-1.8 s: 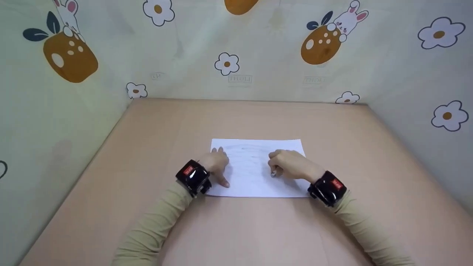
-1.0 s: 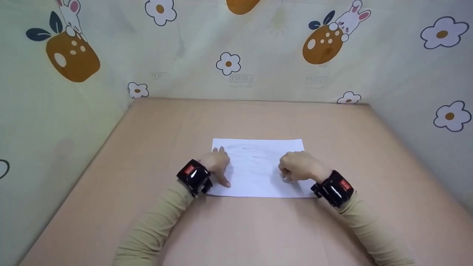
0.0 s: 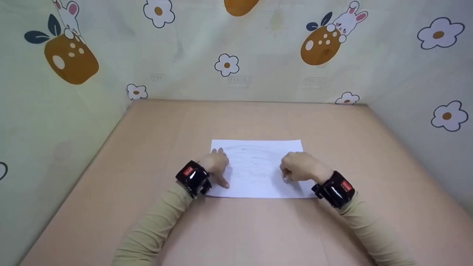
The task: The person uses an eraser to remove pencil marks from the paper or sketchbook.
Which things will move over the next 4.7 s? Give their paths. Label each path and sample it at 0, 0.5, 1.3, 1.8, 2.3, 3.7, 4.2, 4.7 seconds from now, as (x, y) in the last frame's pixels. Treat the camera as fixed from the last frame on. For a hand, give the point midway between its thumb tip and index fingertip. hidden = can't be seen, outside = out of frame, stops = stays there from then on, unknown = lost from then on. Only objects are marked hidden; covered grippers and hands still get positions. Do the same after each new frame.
small eraser: (286, 179) (288, 179) (295, 184) (292, 182) (286, 167) (276, 166) stops
right hand: (284, 181) (291, 182) (292, 185) (288, 184) (283, 171) (273, 173) unknown

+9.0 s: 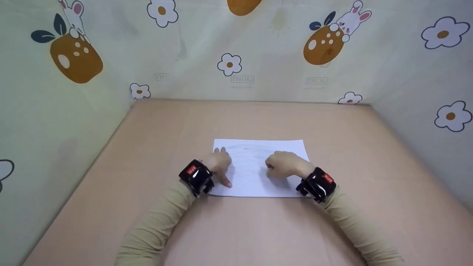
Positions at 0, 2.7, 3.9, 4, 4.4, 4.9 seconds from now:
small eraser: hidden (265, 167) (288, 175) (288, 174) (280, 174) (279, 175)

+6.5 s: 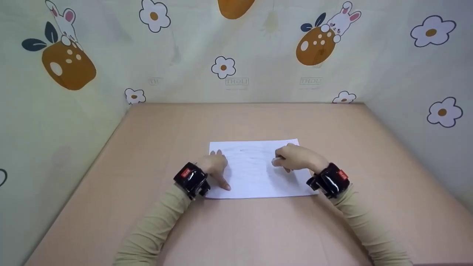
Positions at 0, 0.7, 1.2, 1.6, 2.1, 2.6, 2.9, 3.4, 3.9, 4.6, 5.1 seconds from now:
small eraser: (279, 157) (270, 175) (272, 176) (269, 173) (275, 173) (280, 174) (274, 173) (274, 174) (279, 151) (258, 175) (260, 175)
right hand: (273, 169) (270, 181) (275, 183) (271, 181) (277, 182) (283, 183) (277, 184) (277, 185) (269, 164) (257, 184) (258, 185)

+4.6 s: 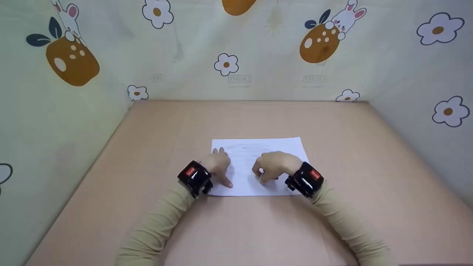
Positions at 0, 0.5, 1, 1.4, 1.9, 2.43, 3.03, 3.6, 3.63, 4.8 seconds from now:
small eraser: (260, 172) (261, 173) (265, 174) (267, 176) (270, 176) (268, 176) (267, 167) (268, 166) (268, 166) (271, 172)
right hand: (259, 182) (259, 183) (266, 183) (268, 187) (273, 188) (269, 188) (266, 180) (267, 179) (267, 179) (273, 185)

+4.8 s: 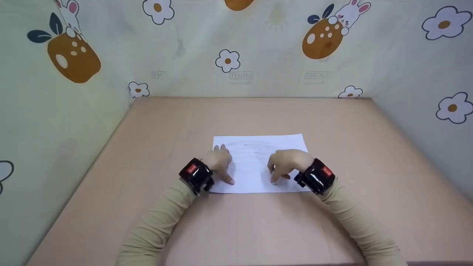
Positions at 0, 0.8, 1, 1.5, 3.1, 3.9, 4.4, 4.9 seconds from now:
small eraser: (273, 168) (270, 171) hidden hidden (287, 146) hidden hidden (282, 152)
right hand: (275, 182) (275, 184) (281, 181) (285, 179) (281, 158) unknown

